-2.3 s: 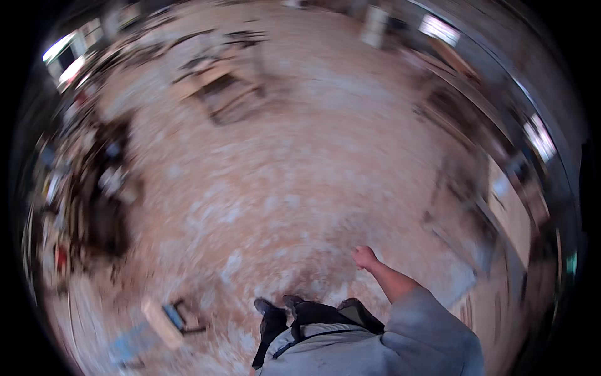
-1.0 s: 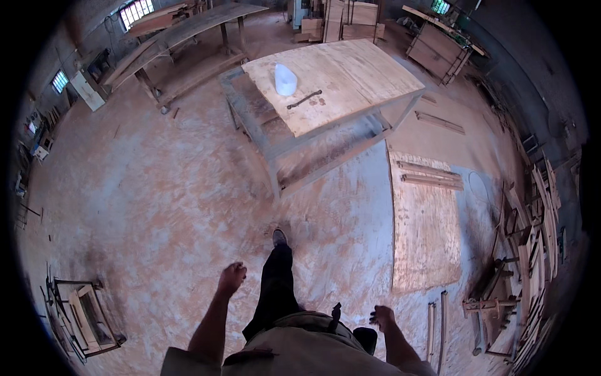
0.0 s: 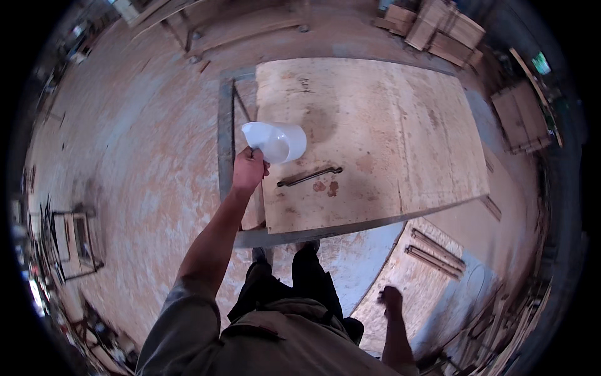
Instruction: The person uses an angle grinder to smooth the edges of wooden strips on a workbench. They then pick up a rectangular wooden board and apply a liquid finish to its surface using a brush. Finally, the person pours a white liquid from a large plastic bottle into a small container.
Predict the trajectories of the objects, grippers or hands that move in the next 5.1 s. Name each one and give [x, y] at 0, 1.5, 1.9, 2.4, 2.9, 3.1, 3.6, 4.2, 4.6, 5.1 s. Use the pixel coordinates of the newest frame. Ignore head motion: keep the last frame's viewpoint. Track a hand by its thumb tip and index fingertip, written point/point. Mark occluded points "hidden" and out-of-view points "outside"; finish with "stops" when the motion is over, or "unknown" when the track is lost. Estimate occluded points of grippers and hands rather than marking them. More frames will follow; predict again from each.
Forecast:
white cut-off plastic container: [276, 142] [139, 374] [115, 367] [111, 360] [100, 358] [96, 356] [89, 352] [86, 352] [79, 343] [78, 344]
left hand: [262, 150]/[266, 157] outside [130, 372]/[133, 372] [122, 365]/[120, 366] [111, 361]/[108, 360] [107, 360]/[105, 360] [94, 354]/[96, 356] [90, 352]/[92, 353] [83, 347]/[84, 347] [84, 346]/[85, 345]
right hand: [385, 287]/[381, 290] [132, 348]/[138, 350] [107, 347]/[114, 346] [104, 345]/[111, 350] [97, 348]/[103, 346] [94, 349]/[98, 345] [90, 349]/[89, 341] [87, 349]/[86, 341] [82, 343]/[79, 335] [82, 343]/[76, 337]

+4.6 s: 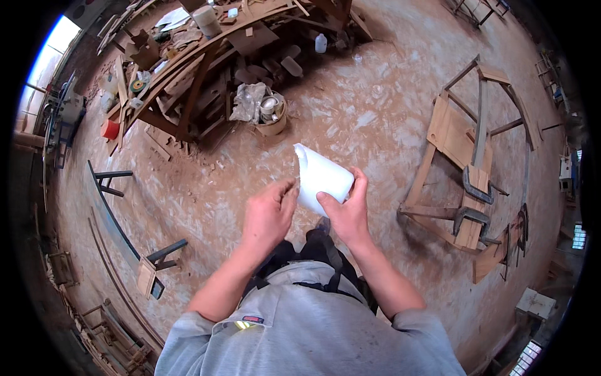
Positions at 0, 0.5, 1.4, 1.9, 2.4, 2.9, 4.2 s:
white cut-off plastic container: [322, 180] [326, 125] [315, 78] [337, 77] [339, 76] [338, 79] [336, 92]
left hand: [297, 196]/[293, 185] [300, 134]/[302, 132] [296, 90]/[297, 91] [320, 83]/[316, 94] [325, 81]/[325, 92] [324, 82]/[326, 87] [332, 93]/[337, 98]
right hand: [317, 195]/[348, 170] [317, 144]/[349, 113] [311, 97]/[334, 63] [336, 96]/[356, 64] [340, 97]/[357, 62] [340, 95]/[353, 73] [345, 92]/[346, 81]

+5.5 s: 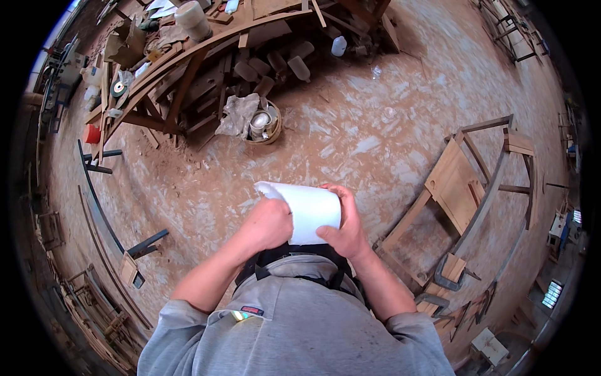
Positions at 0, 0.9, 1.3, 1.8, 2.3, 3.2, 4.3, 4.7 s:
white cut-off plastic container: [307, 211] [310, 210] [317, 206] [309, 213] [304, 219] [303, 218] [322, 230] [311, 238]
left hand: [300, 219]/[296, 215] [298, 236]/[300, 227] [305, 232]/[301, 226] [305, 229]/[307, 220] [295, 232]/[291, 216] [312, 223]/[314, 215] [313, 235]/[302, 232] [305, 241]/[298, 237]
right hand: [315, 229]/[329, 186] [337, 196]/[314, 197] [343, 194]/[328, 185] [326, 193]/[312, 194] [317, 189]/[300, 192] [309, 210]/[308, 187] [334, 201]/[313, 200] [329, 209]/[309, 204]

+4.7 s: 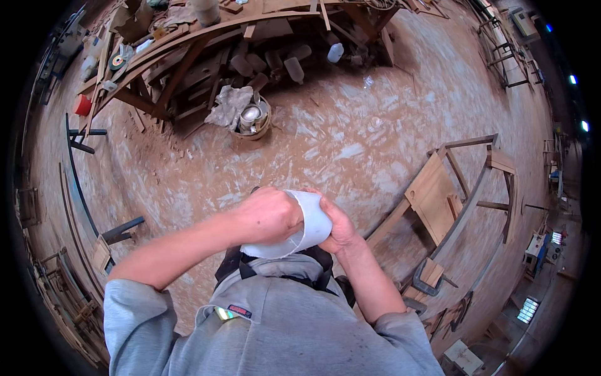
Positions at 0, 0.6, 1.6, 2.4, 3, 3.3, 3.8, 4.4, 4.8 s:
white cut-off plastic container: [300, 225] [300, 221] [287, 211] [301, 219] [303, 204] [301, 207] [307, 219] [301, 216] [287, 206]
left hand: [294, 226]/[287, 222] [293, 234]/[284, 227] [290, 200]/[297, 197] [289, 216]/[286, 216] [294, 187]/[299, 200] [295, 186]/[297, 194] [302, 220]/[297, 223] [295, 216]/[293, 210] [274, 191]/[281, 189]
right hand: [321, 196]/[300, 191] [316, 185]/[290, 187] [299, 198]/[292, 176] [317, 182]/[293, 184] [324, 168]/[305, 166] [317, 172]/[301, 169] [317, 181]/[300, 181] [315, 181]/[289, 189] [303, 203]/[300, 171]

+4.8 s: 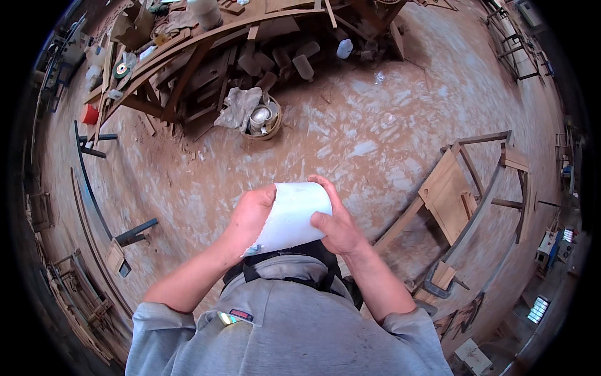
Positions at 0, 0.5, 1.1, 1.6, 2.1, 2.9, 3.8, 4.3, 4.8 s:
white cut-off plastic container: [295, 216] [287, 219] [305, 230] [315, 219] [319, 222] [316, 234] [334, 228] [393, 218] [396, 214]
clear crumpled film scrap: hidden hidden hidden hidden [310, 230] [277, 234] [219, 257] [238, 161] [270, 160]
left hand: [282, 202]/[289, 198] [286, 207]/[296, 204] [286, 254]/[290, 247] [302, 238]/[299, 231] [315, 239]/[317, 236] [261, 195]/[255, 231] [172, 186]/[183, 247] [225, 172]/[231, 154] [281, 162]/[277, 160]
right hand: [310, 216]/[308, 180] [307, 210]/[302, 185] [322, 200]/[301, 199] [334, 188]/[303, 192] [337, 189]/[306, 193] [341, 194]/[307, 190] [365, 211]/[347, 187] [431, 190]/[381, 167] [425, 185]/[380, 172]

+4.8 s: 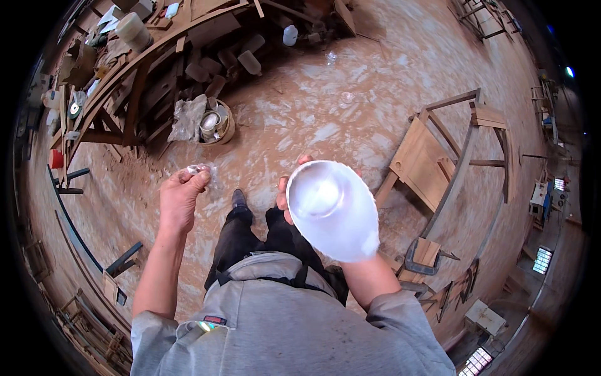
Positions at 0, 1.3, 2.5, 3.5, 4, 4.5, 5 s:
white cut-off plastic container: [332, 209] [254, 131] [224, 101] [319, 99] [322, 60] [275, 43] [258, 21]
clear crumpled film scrap: [197, 174] [178, 135] hidden hidden hidden hidden hidden
left hand: [206, 174]/[205, 171] [174, 124]/[174, 129] [184, 103]/[191, 99] [303, 99]/[301, 90] [210, 101]/[207, 100] [191, 81]/[192, 79] [234, 16]/[236, 19]
right hand: [362, 169]/[305, 164] [279, 98]/[250, 110] [255, 68]/[236, 80] [339, 67]/[303, 74] [344, 35]/[312, 44] [290, 19]/[263, 30] [274, 9]/[260, 18]

